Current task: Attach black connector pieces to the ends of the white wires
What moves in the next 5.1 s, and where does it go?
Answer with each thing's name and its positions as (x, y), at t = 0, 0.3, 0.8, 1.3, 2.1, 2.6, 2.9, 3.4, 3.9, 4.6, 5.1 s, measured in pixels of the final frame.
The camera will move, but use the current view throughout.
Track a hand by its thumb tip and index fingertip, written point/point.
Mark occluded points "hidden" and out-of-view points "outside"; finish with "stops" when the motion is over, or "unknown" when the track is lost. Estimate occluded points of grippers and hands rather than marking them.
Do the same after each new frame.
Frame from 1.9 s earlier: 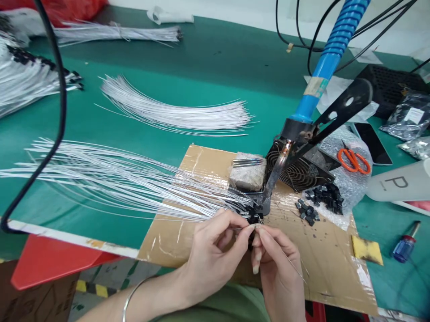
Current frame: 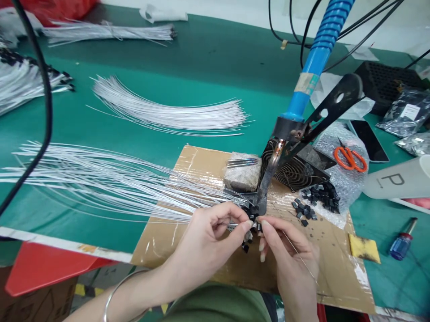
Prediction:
pair of white wires: (155, 204) (156, 203) (157, 202) (157, 202) (151, 190) (149, 187) (151, 186) stops
small black connector: (256, 224) (256, 224) (255, 224) (255, 222) (252, 210) (256, 209) (257, 206) stops
thin silver solder wire: (299, 254) (298, 253) (294, 253) (292, 254) (290, 249) (288, 253) (292, 252) stops
left hand: (250, 223)/(247, 231) (250, 223)/(249, 231) (250, 222)/(250, 233) (253, 220)/(251, 231) (248, 212)/(247, 217) (251, 205)/(247, 214) (251, 201)/(249, 210) (254, 198)/(251, 207) stops
right hand: (262, 222)/(259, 219) (260, 222)/(257, 221) (259, 222)/(255, 219) (264, 219)/(256, 219) (289, 226)/(283, 242) (269, 222)/(268, 237) (271, 218)/(271, 234) (273, 215)/(273, 232) (272, 215)/(273, 231) stops

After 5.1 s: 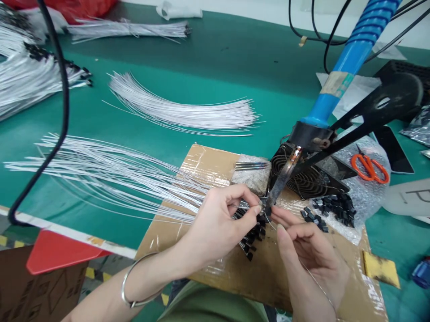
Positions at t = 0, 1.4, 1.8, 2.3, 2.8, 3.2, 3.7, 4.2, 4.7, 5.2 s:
thin silver solder wire: (306, 269) (306, 270) (303, 269) (298, 270) (296, 269) (296, 270) (296, 269) (295, 268) stops
right hand: (280, 225)/(280, 241) (279, 223)/(280, 242) (277, 224)/(277, 240) (276, 225)/(275, 241) (274, 227)/(274, 240) (274, 227)/(273, 240) (273, 225)/(273, 238) stops

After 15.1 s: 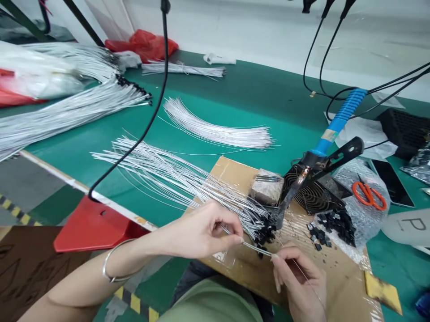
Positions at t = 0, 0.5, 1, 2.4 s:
thin silver solder wire: (306, 277) (305, 289) (315, 281) (302, 267)
pair of white wires: (191, 207) (187, 205) (196, 193) (203, 195)
left hand: (241, 241)/(235, 251) (257, 253)/(263, 263) (274, 242)/(262, 247) (271, 237)/(265, 248)
right hand: (274, 252)/(275, 268) (271, 254)/(269, 272) (299, 247)/(281, 248) (279, 243)/(273, 242)

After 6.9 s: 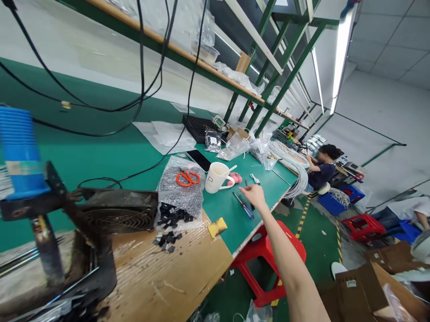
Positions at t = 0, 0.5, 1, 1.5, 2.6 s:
right hand: (239, 191)/(243, 188) (247, 175)/(252, 171) (163, 290)/(155, 294) outside outside

